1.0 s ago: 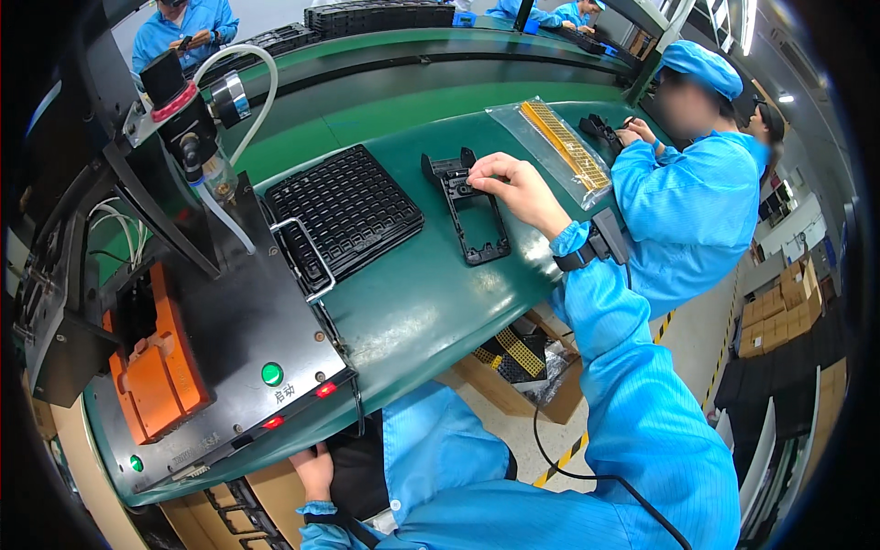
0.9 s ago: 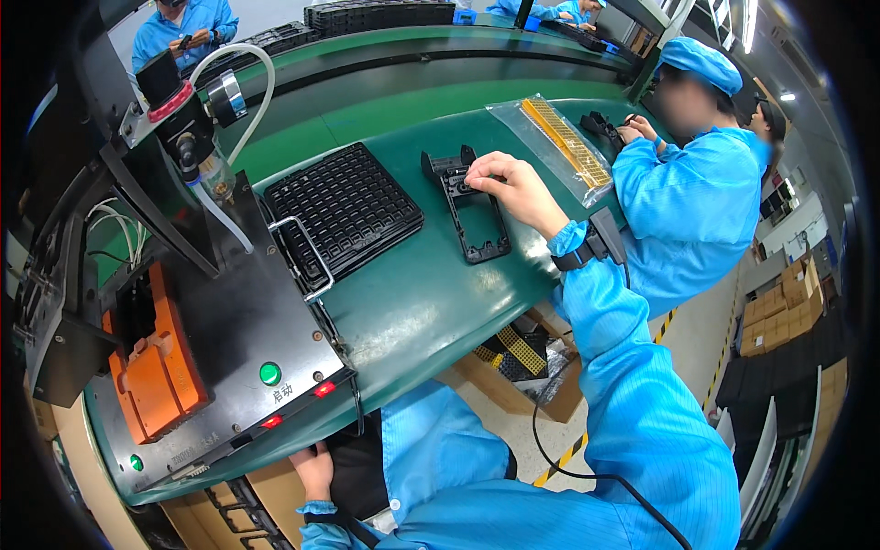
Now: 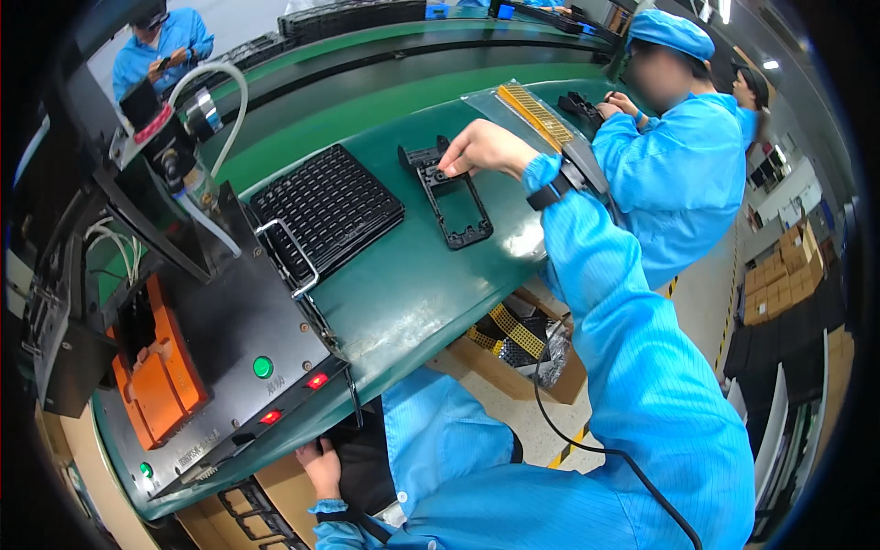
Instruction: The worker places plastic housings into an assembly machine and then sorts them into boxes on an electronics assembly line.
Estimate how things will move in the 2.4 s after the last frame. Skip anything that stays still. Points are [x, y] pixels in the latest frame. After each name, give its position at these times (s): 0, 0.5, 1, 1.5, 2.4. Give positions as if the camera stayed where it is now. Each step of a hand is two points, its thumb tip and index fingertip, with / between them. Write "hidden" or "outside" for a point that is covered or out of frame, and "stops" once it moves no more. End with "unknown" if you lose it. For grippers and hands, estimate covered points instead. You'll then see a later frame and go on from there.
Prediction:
black plastic housing frame: [448, 197] [453, 197] [413, 301] [176, 432] [173, 406]
left hand: [323, 440]/[322, 432] [326, 436]/[324, 430] [337, 471]/[334, 457] outside [161, 422]/[140, 380]
right hand: [449, 172]/[444, 167] [459, 245]/[456, 224] [435, 429]/[434, 383] [228, 529]/[200, 497] [181, 442]/[163, 368]

